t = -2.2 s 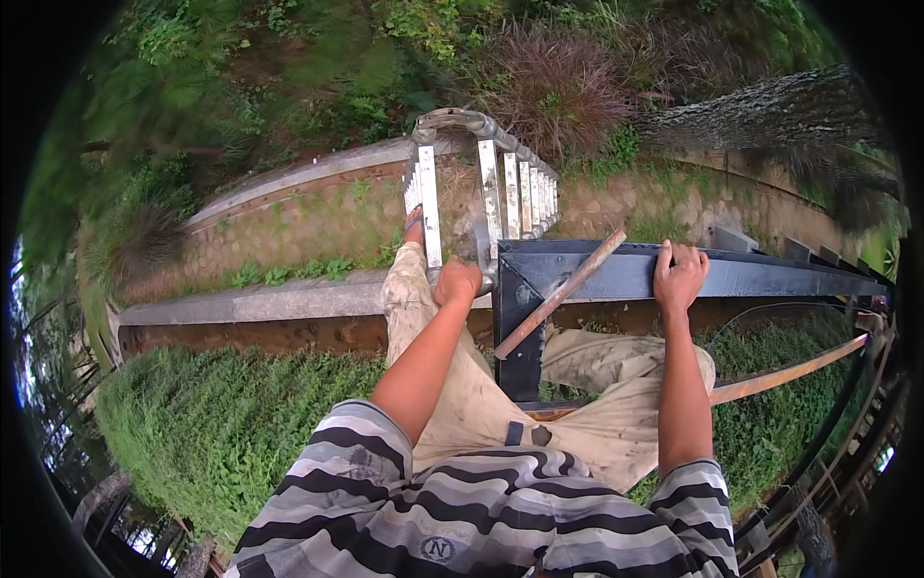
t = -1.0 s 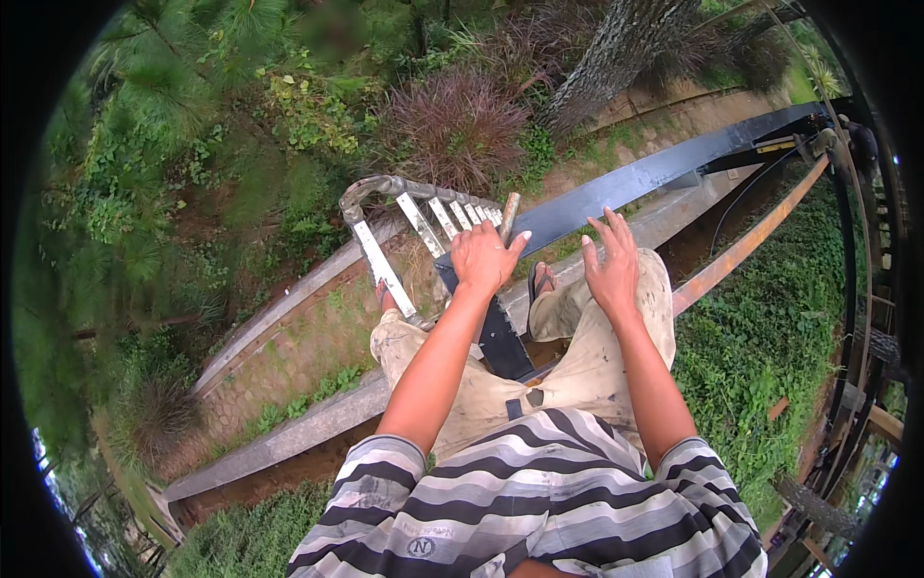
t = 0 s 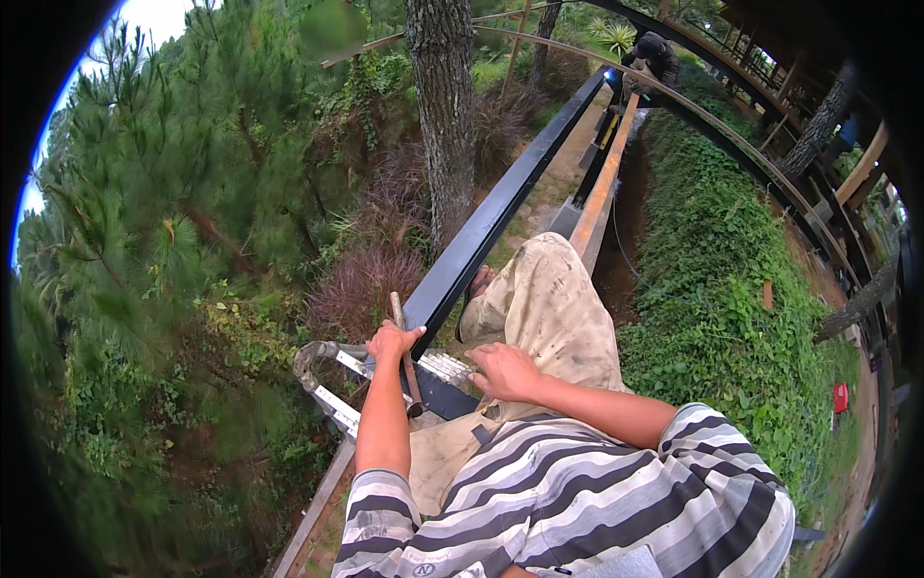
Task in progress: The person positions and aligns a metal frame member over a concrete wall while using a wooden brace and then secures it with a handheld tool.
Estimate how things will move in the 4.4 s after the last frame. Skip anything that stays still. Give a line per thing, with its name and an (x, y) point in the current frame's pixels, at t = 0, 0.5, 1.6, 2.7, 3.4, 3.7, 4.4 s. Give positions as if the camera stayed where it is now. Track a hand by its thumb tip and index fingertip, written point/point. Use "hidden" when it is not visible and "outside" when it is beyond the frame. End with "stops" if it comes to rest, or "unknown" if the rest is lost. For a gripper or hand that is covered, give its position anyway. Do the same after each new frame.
right hand: (473, 377)/(474, 359) (467, 415)/(476, 401) (456, 399)/(483, 399) (453, 405)/(478, 406) (458, 403)/(482, 406) stops

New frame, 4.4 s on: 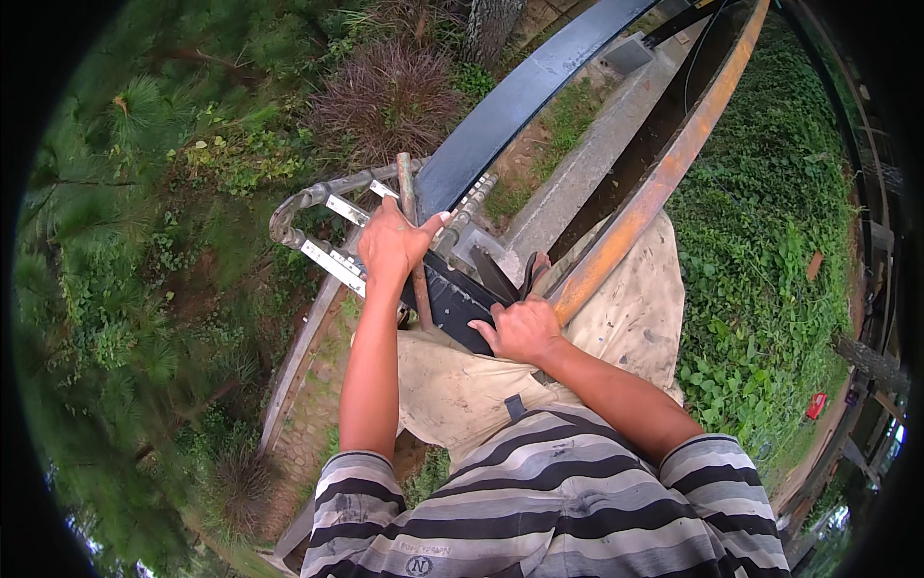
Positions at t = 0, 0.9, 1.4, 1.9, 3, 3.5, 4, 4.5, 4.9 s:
left hand: (446, 218)/(396, 214) (442, 218)/(393, 218) (442, 221)/(392, 219) (445, 223)/(398, 220) (443, 221)/(393, 217) (446, 219)/(395, 213) (454, 224)/(411, 204) (452, 235)/(415, 211) (433, 228)/(393, 183)

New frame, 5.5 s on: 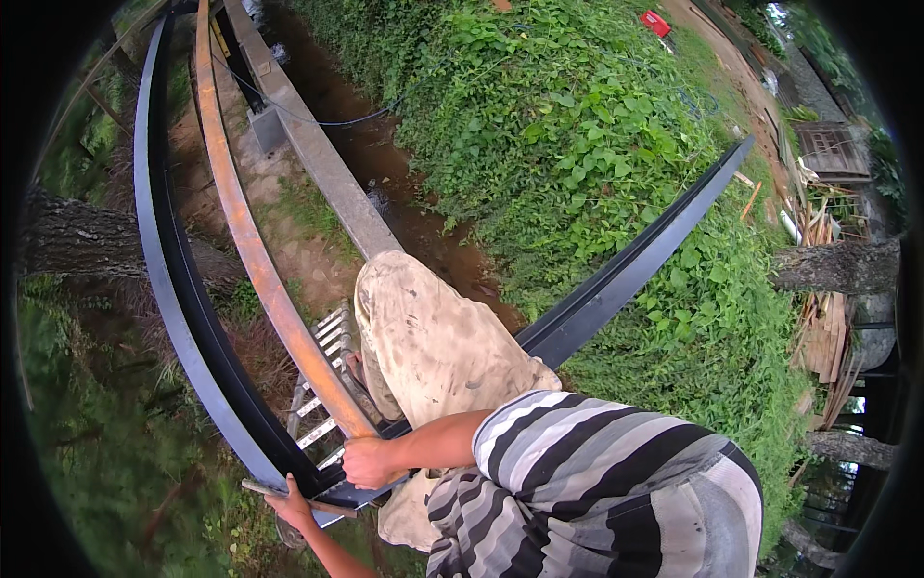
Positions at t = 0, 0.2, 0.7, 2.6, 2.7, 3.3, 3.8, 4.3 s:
left hand: (289, 474)/(264, 489) (291, 474)/(270, 492) (302, 487)/(284, 503) (356, 507)/(377, 477) (357, 508)/(378, 477) (363, 508)/(395, 477) stops
right hand: (366, 487)/(366, 474) (369, 484)/(372, 473) (368, 481)/(380, 466) (363, 476)/(373, 460) (361, 477)/(370, 462) (359, 466)/(360, 456) (281, 358)/(295, 333) (275, 350)/(289, 329)

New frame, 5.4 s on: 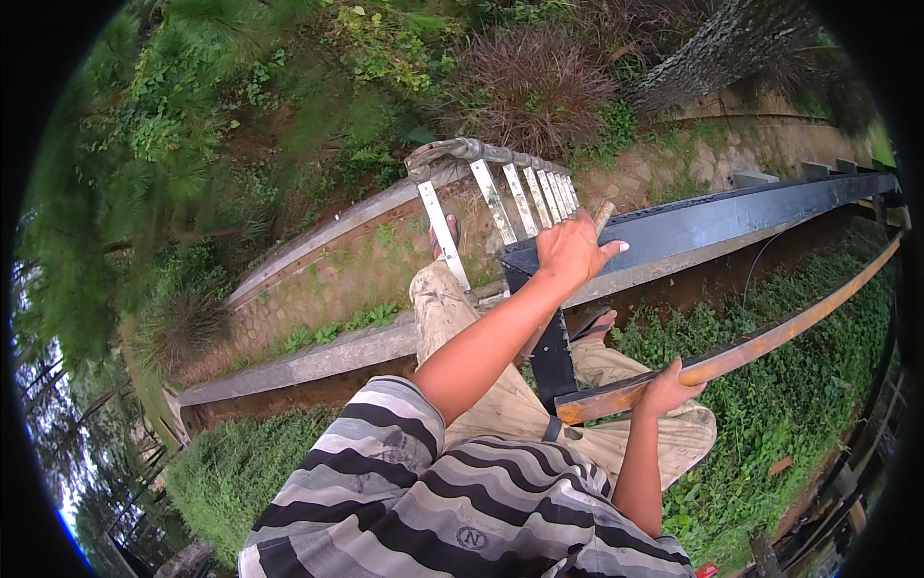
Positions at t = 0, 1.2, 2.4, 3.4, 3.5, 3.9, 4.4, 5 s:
long rusty orange metal tube: (772, 338) (776, 334) (768, 344) (746, 343) (736, 347) stops
left hand: (626, 251)/(580, 233) (630, 240)/(592, 250) (612, 239)/(570, 247) (586, 242)/(558, 212) (581, 241)/(555, 214) (571, 232)/(549, 212) stops
right hand: (680, 358)/(706, 380) (640, 376)/(652, 398) (626, 382)/(643, 411) (617, 364)/(629, 392) stops

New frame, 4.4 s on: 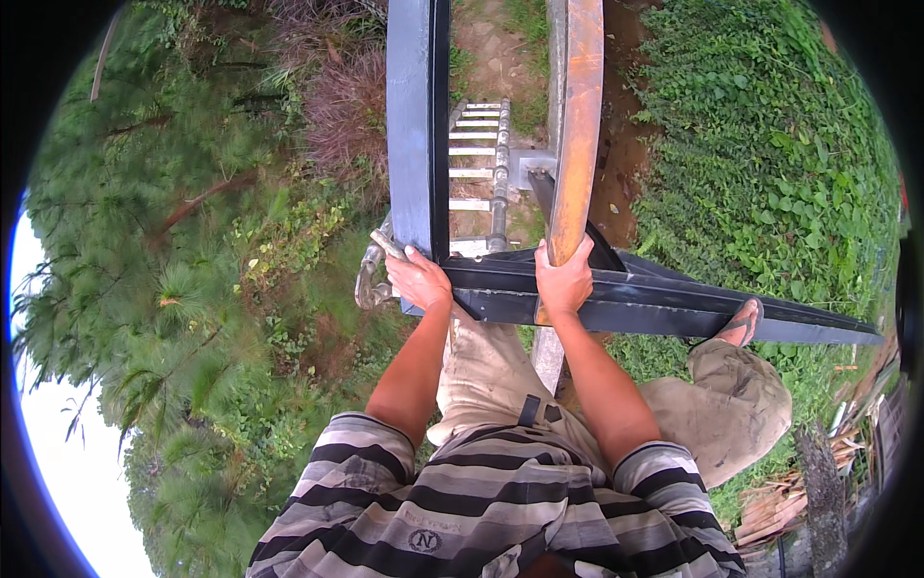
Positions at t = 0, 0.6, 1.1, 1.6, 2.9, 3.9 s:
right hand: (543, 245)/(581, 235) (549, 242)/(584, 235) (614, 258)/(615, 256) (595, 279)/(598, 291) (594, 291)/(595, 303) (599, 290)/(601, 302)

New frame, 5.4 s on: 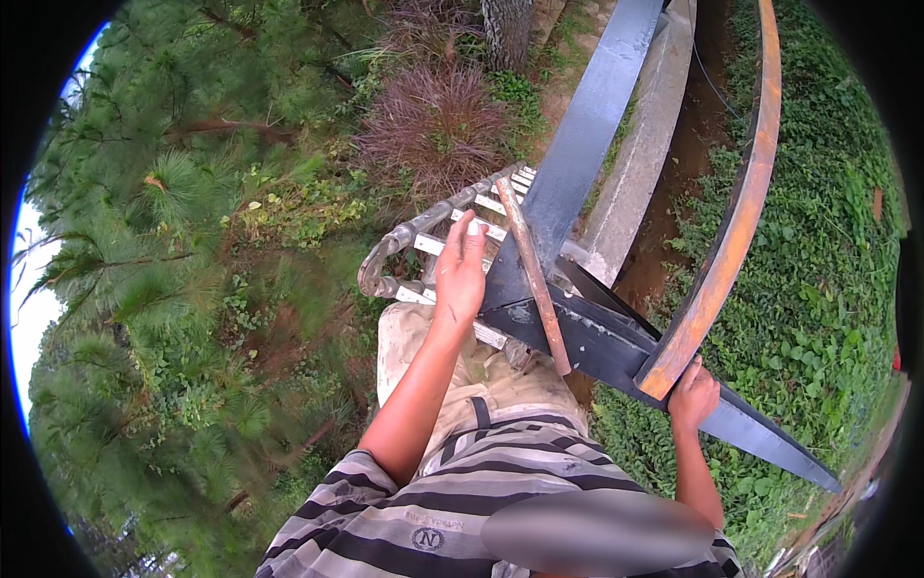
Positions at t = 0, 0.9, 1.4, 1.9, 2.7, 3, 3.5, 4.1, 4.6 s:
left hand: (474, 223)/(471, 212) (530, 209)/(515, 230) (535, 204)/(523, 223) (529, 202)/(521, 225) (515, 187)/(514, 204) (516, 183)/(516, 199) (522, 183)/(525, 188) (522, 184)/(522, 195) (528, 192)/(521, 209)

